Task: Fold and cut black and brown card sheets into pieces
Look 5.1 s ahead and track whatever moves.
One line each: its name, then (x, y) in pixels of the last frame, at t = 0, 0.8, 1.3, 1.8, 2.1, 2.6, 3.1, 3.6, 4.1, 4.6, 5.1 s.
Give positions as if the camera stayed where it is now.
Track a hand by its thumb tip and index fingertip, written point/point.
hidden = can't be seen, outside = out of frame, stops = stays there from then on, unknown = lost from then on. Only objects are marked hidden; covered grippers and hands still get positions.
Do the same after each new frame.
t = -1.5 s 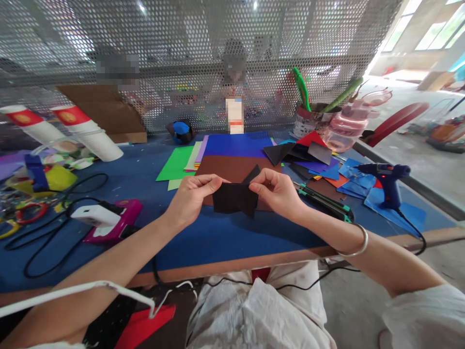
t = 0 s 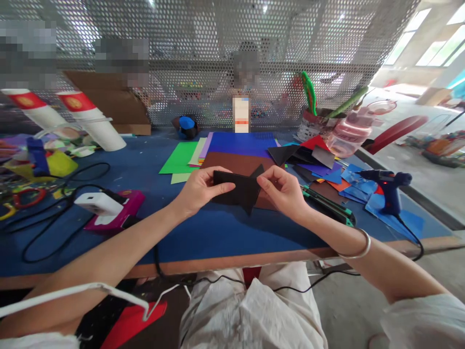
folded black card sheet: (235, 190) (237, 172) (233, 170) (231, 172) (236, 179) (237, 185) (236, 170) (236, 166) (241, 165) (233, 174) (225, 172)
left hand: (239, 186)/(233, 180) (223, 180)/(234, 174) (202, 146)/(228, 161) (243, 192)/(237, 189) (245, 199)/(241, 195) (248, 202)/(246, 189) (239, 190)/(231, 189) (237, 185)/(226, 192) (240, 187)/(228, 193) (235, 186)/(223, 152) (233, 179)/(226, 169)
right hand: (255, 178)/(261, 186) (258, 173)/(255, 191) (257, 177)/(263, 192) (255, 180)/(266, 197) (240, 203)/(245, 200) (244, 208)/(245, 203) (250, 185)/(267, 190) (256, 174)/(261, 184) (261, 169)/(263, 180) (254, 174)/(262, 182) (252, 170)/(252, 188)

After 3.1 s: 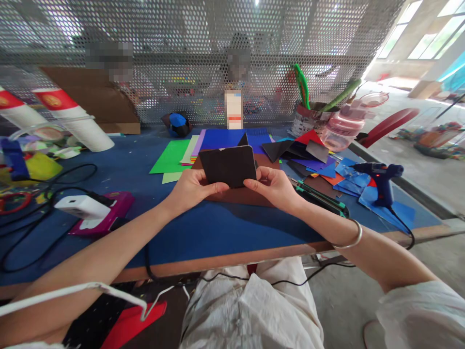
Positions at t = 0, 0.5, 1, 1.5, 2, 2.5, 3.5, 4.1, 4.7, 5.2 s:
folded black card sheet: (228, 167) (228, 163) (233, 162) (225, 171) (216, 169) (220, 176) (220, 217) (225, 230) (231, 227) (227, 209)
left hand: (232, 188)/(224, 187) (229, 183)/(219, 190) (232, 184)/(221, 191) (228, 184)/(214, 149) (225, 176)/(218, 166) (230, 188)/(225, 175) (235, 200)/(229, 199) (239, 204)/(234, 213) (237, 198)/(225, 204) (232, 184)/(218, 185)
right hand: (242, 182)/(261, 186) (249, 171)/(254, 181) (253, 165)/(257, 176) (247, 171)/(256, 179) (245, 167)/(246, 186) (237, 189)/(250, 190) (232, 213)/(247, 212) (229, 212)/(253, 218) (232, 205)/(251, 212) (236, 191)/(252, 205)

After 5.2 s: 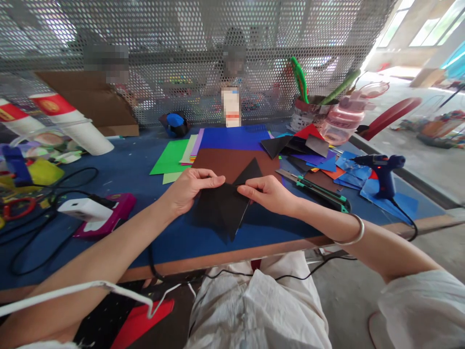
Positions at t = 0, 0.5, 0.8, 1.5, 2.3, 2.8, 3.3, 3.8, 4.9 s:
folded black card sheet: (227, 207) (221, 201) (221, 192) (234, 206) (234, 214) (225, 213) (237, 207) (238, 219) (255, 222)
black card triangle: (250, 172) (250, 172) (250, 172) (250, 172) (283, 207) (274, 201) (287, 145) (288, 155) (288, 155)
green and black utility knife: (317, 190) (317, 190) (317, 190) (309, 185) (307, 212) (283, 186) (306, 123) (309, 214) (313, 252)
left hand: (231, 181)/(218, 183) (223, 168)/(218, 181) (224, 169)/(220, 165) (234, 224)/(245, 188) (226, 226)/(248, 203) (214, 226)/(237, 202) (226, 219)/(243, 198) (248, 219)/(251, 210) (261, 227)/(260, 226)
right hand: (235, 188)/(252, 202) (238, 191)/(250, 202) (237, 186)/(247, 201) (311, 192)/(312, 184) (305, 222)/(302, 206) (285, 206)/(286, 192) (298, 141)/(306, 140) (309, 230)/(310, 218) (320, 263)/(302, 233)

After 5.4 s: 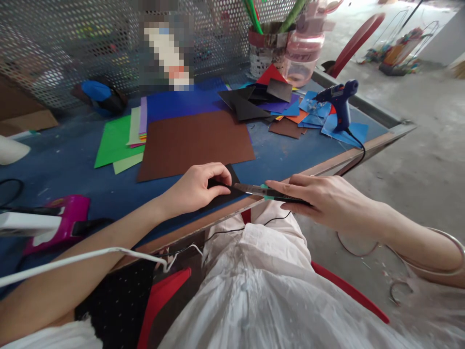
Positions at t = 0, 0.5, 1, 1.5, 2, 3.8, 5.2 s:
green and black utility knife: (274, 194) (274, 196) (274, 200) (274, 201) (275, 202) hidden (267, 202)
left hand: (231, 188)/(228, 188) (224, 188)/(243, 178) (225, 189)/(243, 179) (225, 189)/(244, 178) (226, 189)/(244, 179) (208, 183)/(211, 177) (227, 189)/(222, 189)
right hand: (283, 202)/(264, 184) (282, 206)/(262, 186) (283, 207)/(260, 190) stops

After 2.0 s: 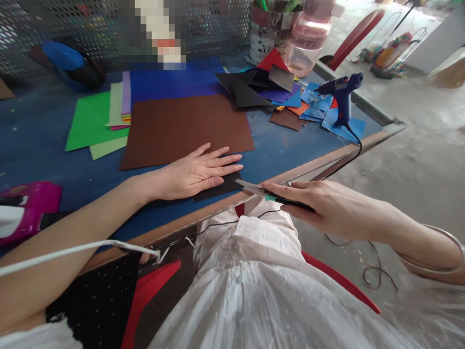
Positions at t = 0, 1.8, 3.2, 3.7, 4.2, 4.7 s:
folded black card sheet: (219, 185) (215, 177) (217, 181) (216, 181) (201, 176) (200, 172)
green and black utility knife: (275, 195) hidden (267, 195) (267, 195) (273, 185) (273, 182)
left hand: (224, 181)/(243, 170) (206, 172)/(208, 167) (226, 180)/(221, 180) (226, 181)/(221, 180) (210, 170)/(200, 168) (204, 165)/(191, 163)

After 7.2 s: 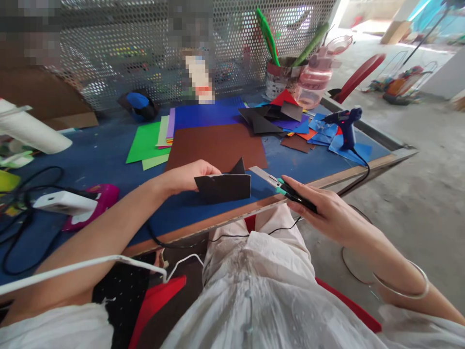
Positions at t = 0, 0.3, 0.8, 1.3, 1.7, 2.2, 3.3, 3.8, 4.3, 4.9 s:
folded black card sheet: (224, 186) (223, 188) (228, 190) (232, 196) (231, 196) (230, 198) (231, 197) (231, 197) (231, 198) (222, 197)
green and black utility knife: (286, 189) (287, 195) (280, 202) (279, 208) (276, 210) (273, 207) (272, 213) stops
left hand: (222, 184)/(220, 176) (213, 145)/(217, 144) (248, 216)/(257, 179) (233, 203)/(252, 191) (235, 203)/(253, 191) (235, 196)/(250, 182) (236, 198)/(252, 184) (236, 198)/(253, 184) (236, 198)/(253, 184) (234, 191)/(237, 184)
right hand: (290, 203)/(280, 176) (291, 207)/(278, 182) (287, 212)/(271, 191) (286, 217)/(267, 198) (282, 217)/(262, 200) (281, 213)/(261, 199) (279, 220)/(260, 203) (276, 221)/(257, 204) (275, 222)/(255, 205) (278, 218)/(255, 202)

